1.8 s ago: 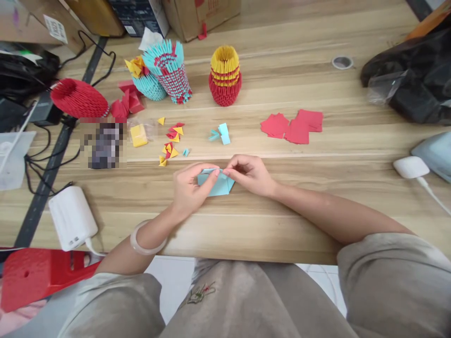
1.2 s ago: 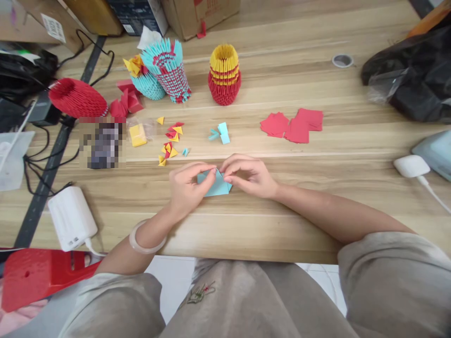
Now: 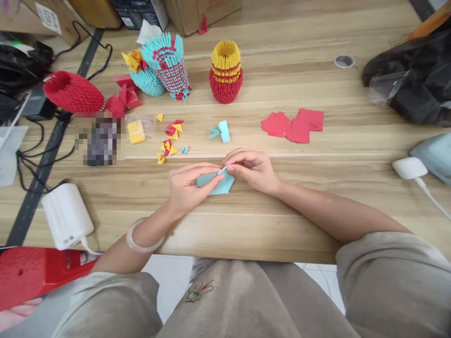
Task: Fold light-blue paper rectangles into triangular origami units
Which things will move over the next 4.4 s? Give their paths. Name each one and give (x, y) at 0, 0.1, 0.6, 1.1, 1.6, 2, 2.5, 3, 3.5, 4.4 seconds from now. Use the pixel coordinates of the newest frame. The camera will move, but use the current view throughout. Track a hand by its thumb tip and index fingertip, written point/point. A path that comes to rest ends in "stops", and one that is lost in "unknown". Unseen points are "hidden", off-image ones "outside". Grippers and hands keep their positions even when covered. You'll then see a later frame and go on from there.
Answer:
light-blue folded paper piece: (222, 170) (223, 170) (223, 170) (223, 170) (225, 173) (227, 136) stops
left hand: (223, 176)/(224, 173) (223, 175)/(224, 173) (221, 175)/(221, 175) (221, 174)/(216, 178) (222, 173)/(216, 175) (224, 193)/(222, 173) (221, 193)/(221, 178) (221, 192)/(219, 179) (216, 188)/(219, 183) (220, 185)/(217, 180)
right hand: (227, 170)/(227, 169) (227, 170)/(227, 169) (228, 171)/(226, 171) (227, 171)/(225, 170) (227, 170)/(234, 174) (234, 145)/(236, 130) (235, 145)/(234, 148) (231, 148)/(232, 152) (230, 150)/(231, 154) (229, 151)/(231, 155)

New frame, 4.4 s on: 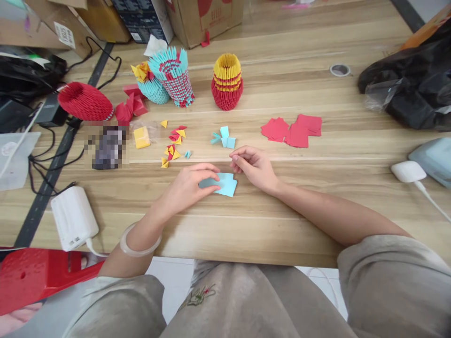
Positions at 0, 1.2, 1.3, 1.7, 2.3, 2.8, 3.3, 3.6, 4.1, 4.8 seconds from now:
light-blue folded paper piece: (222, 178) (214, 183) (213, 182) (215, 173) (224, 167) (222, 171) stops
left hand: (221, 188)/(219, 183) (218, 176)/(218, 178) (215, 170)/(215, 172) (209, 166)/(213, 163) (222, 174)/(224, 165) (220, 173)/(219, 169) (222, 174)/(220, 166) stops
right hand: (230, 155)/(232, 160) (230, 159)/(231, 161) (229, 163)/(229, 165) (223, 185)/(217, 183) (224, 172)/(223, 177) (225, 173)/(227, 171) (224, 170)/(225, 174) (224, 170)/(228, 176) (224, 170)/(227, 175) (225, 166)/(226, 173)

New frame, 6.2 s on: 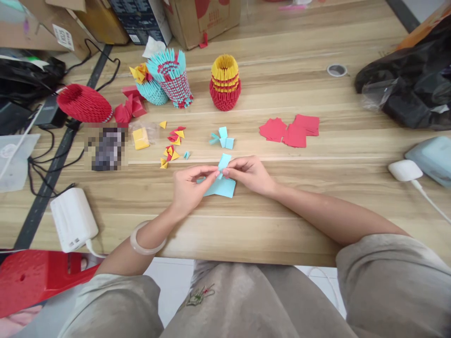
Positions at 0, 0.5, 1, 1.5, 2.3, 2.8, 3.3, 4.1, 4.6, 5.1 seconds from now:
light-blue folded paper piece: (223, 164) (224, 169) (221, 174) (221, 176) (222, 170) (222, 171) (222, 169) (227, 179) (229, 189) (226, 179)
left hand: (220, 174)/(219, 169) (223, 177)/(220, 163) (217, 174)/(218, 171) (216, 173)/(219, 171) (221, 174)/(220, 169) (219, 173)/(221, 171) (218, 171)/(220, 170) (225, 186)/(231, 183) (227, 199)/(233, 201) (220, 181)/(227, 180)
right hand: (222, 172)/(225, 178) (219, 180)/(223, 186) (223, 170)/(227, 174) (223, 177)/(221, 175) (225, 169)/(228, 166) (225, 172)/(231, 169) (225, 168)/(227, 164) (228, 178)/(229, 172) (230, 189)/(229, 184) (226, 174)/(229, 174)

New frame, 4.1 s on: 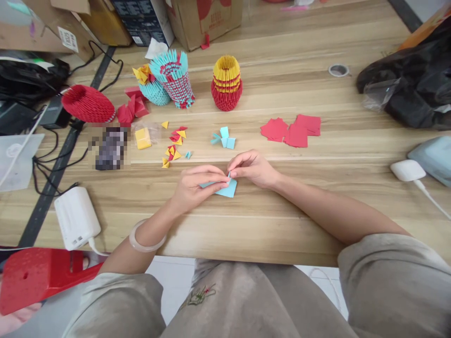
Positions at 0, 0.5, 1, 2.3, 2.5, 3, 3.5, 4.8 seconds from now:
light-blue folded paper piece: (229, 178) (231, 187) (228, 178) (223, 153) stops
stack of yellow paper: (143, 138) (143, 138) (143, 138) (141, 140) (133, 124) (220, 164) (216, 171) (215, 171)
clear plastic wrapper: (145, 131) (145, 131) (145, 131) (139, 133) (128, 116) (222, 162) (223, 167) (234, 162)
left hand: (227, 185)/(233, 182) (228, 198)/(234, 200) (222, 180)/(228, 179) (150, 140)/(141, 146) (134, 125)/(135, 133) (221, 177)/(219, 164) (223, 169)/(218, 159) (225, 167)/(223, 162)
right hand: (229, 177)/(230, 171) (232, 188)/(231, 183) (228, 173)/(231, 173) (231, 153)/(229, 152) (230, 156)/(228, 154) (231, 160)/(229, 155) (228, 164)/(229, 169) (229, 165)/(239, 165)

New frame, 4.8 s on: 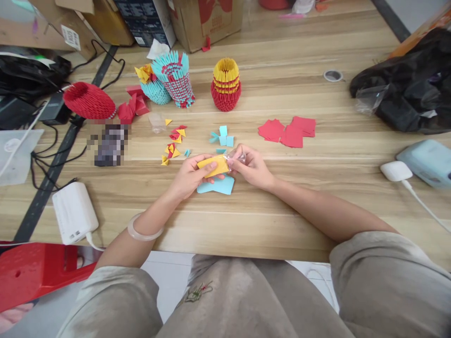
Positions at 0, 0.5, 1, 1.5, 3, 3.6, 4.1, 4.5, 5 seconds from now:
light-blue paper rectangle: hidden hidden hidden hidden (207, 177) (213, 174) (215, 177) (205, 172) (216, 174)
stack of yellow paper: (214, 166) (208, 158) (169, 150) (149, 145) (149, 154) stops
clear plastic wrapper: (232, 159) (235, 153) (226, 148) (226, 148) (170, 123) stops
left hand: (223, 164)/(222, 160) (214, 155)/(212, 156) unknown
right hand: (227, 162)/(237, 163) (237, 148)/(249, 151) (236, 149)/(246, 137) (229, 151)/(235, 134) (234, 160)/(226, 163) (234, 157)/(227, 161) (233, 158)/(227, 162) (229, 163)/(225, 163) (223, 172)/(226, 173)

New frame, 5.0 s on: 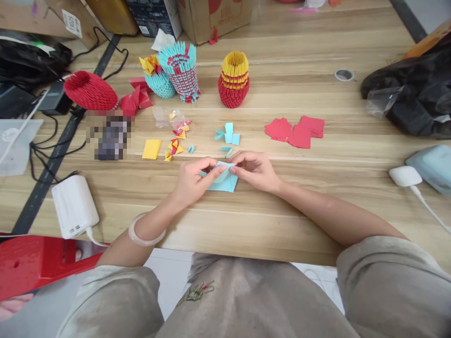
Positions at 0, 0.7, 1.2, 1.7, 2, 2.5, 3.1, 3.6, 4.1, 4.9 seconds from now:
light-blue paper rectangle: (223, 172) (224, 173) (227, 168) (225, 169) (226, 169) (226, 168) (229, 163) (230, 160) (233, 158) (216, 161)
left hand: (226, 169)/(219, 176) (230, 171)/(222, 165) (229, 170)/(225, 163) (226, 169)/(225, 161) (226, 168)/(227, 162) (226, 168)/(229, 161) (226, 169)/(228, 164) (225, 169)/(227, 167) (225, 170)/(225, 167) (220, 162)/(218, 159)
right hand: (230, 170)/(232, 171) (230, 166)/(229, 165) (231, 163)/(230, 164) (232, 161)/(229, 163) (231, 161)/(228, 163) (233, 160)/(233, 164) (231, 163)/(232, 166) (229, 164)/(231, 168) (227, 171)/(228, 174) (284, 164)/(284, 154)

